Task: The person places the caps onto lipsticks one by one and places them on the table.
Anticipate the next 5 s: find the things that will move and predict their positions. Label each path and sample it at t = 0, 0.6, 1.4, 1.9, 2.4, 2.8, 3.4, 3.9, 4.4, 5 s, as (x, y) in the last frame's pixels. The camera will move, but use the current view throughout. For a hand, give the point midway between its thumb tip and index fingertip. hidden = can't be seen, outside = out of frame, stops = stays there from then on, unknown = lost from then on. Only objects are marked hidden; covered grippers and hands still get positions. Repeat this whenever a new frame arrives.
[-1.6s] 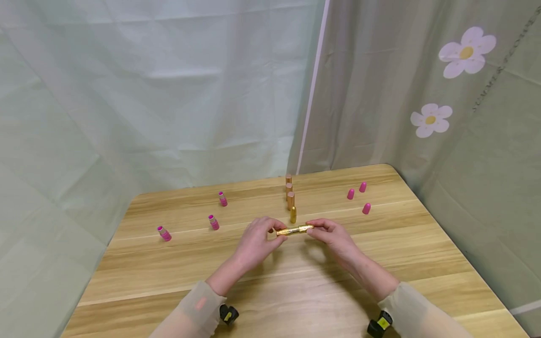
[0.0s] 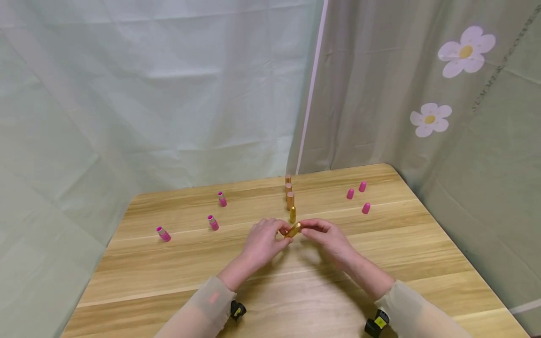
left hand: (283, 238) (287, 235) (287, 233) (276, 231) (275, 241) (304, 261) (329, 263) (338, 258) stops
right hand: (292, 228) (309, 223) (311, 229) (318, 227) (342, 214) (359, 204) (361, 205) (358, 207) (357, 207) (353, 202)

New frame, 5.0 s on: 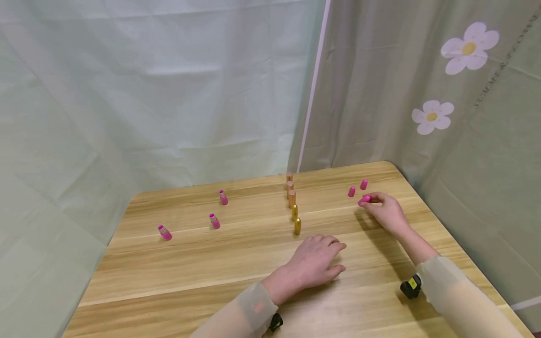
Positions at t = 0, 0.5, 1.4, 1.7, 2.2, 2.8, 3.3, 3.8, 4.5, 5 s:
pink lipstick cap: (365, 200) (356, 199) (338, 214) (337, 215) (338, 214) stops
pink lipstick base: (215, 222) (215, 222) (215, 222) (215, 222) (215, 222) (214, 220) (214, 220) (213, 221) (223, 216) (239, 216)
left hand: (337, 257) (329, 255) (281, 255) (264, 249) (207, 223) (204, 224) (205, 224) (204, 225) (212, 221) (229, 220)
right hand: (354, 200) (347, 199) (328, 215) (327, 217) (329, 216) (330, 215) (330, 215) (330, 215) (331, 212) (329, 210)

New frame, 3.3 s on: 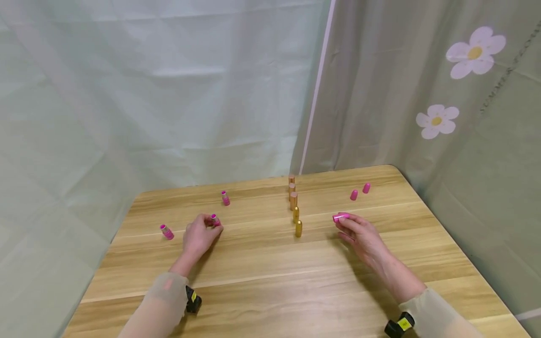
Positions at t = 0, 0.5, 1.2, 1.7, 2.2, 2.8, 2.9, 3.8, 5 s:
pink lipstick cap: (341, 217) (340, 217) (340, 215) (339, 214) (333, 210) (317, 213) (316, 214) (307, 222) (303, 224)
pink lipstick base: (216, 221) (214, 221) (224, 217) (240, 218) (268, 216) (289, 219) (290, 220) (292, 223) (291, 229)
left hand: (207, 224) (206, 225) (213, 222) (230, 220) (257, 221) (279, 223) (280, 223) (286, 226) (285, 232)
right hand: (331, 218) (331, 218) (333, 215) (331, 213) (325, 212) (311, 214) (310, 214) (301, 221) (297, 224)

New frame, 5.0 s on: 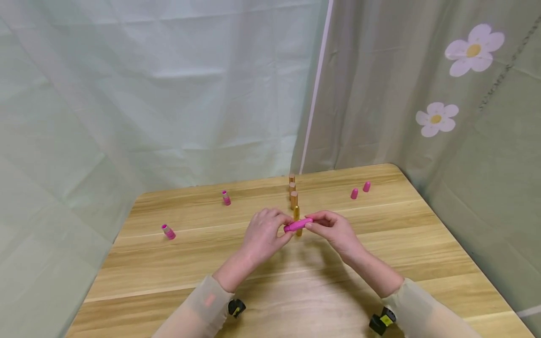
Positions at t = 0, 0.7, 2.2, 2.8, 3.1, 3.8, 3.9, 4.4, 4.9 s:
pink lipstick cap: (303, 223) (297, 234) (302, 239) stops
pink lipstick base: (292, 227) (294, 239) (301, 246) stops
left hand: (286, 230) (289, 242) (293, 248) (271, 232) (274, 228) (333, 257) (341, 263) (349, 264) (346, 265)
right hand: (297, 223) (311, 211) (331, 217) (347, 212) (357, 206) (370, 192) (369, 191) (365, 186) (359, 186)

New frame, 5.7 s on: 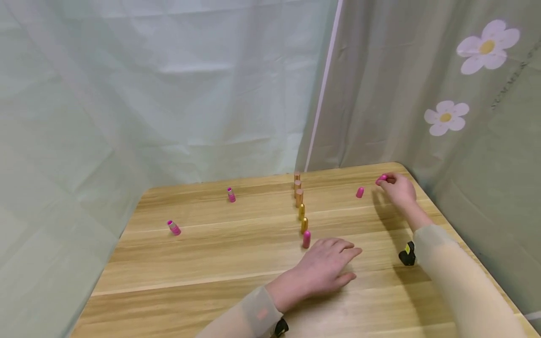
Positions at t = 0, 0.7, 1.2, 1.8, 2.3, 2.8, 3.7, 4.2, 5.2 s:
pink lipstick cap: (381, 178) (365, 189) (348, 203) (337, 213) stops
pink lipstick base: (174, 227) (174, 227) (174, 227) (174, 227) (174, 227) (174, 227) (174, 227) (182, 224) (241, 217)
left hand: (350, 263) (320, 248) (289, 245) (256, 240) (178, 213) (161, 227) (165, 233) (173, 228) (230, 220)
right hand: (372, 178) (354, 191) (339, 202) (328, 213) stops

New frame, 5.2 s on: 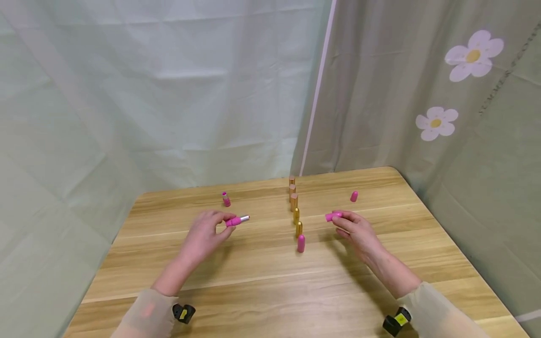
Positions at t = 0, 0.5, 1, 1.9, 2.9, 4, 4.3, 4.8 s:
pink lipstick cap: (333, 215) (328, 213) (315, 216) (308, 223) (307, 225) (295, 240) (301, 254) (305, 255)
pink lipstick base: (236, 221) (255, 220) (282, 222) (293, 225) (293, 227) (293, 247) (298, 261) (303, 263)
left hand: (225, 224) (243, 224) (271, 225) (285, 228) (286, 231) (288, 248) (293, 263) (296, 265)
right hand: (324, 216) (319, 213) (308, 216) (301, 223) (301, 226) (298, 221) (310, 219) (322, 221)

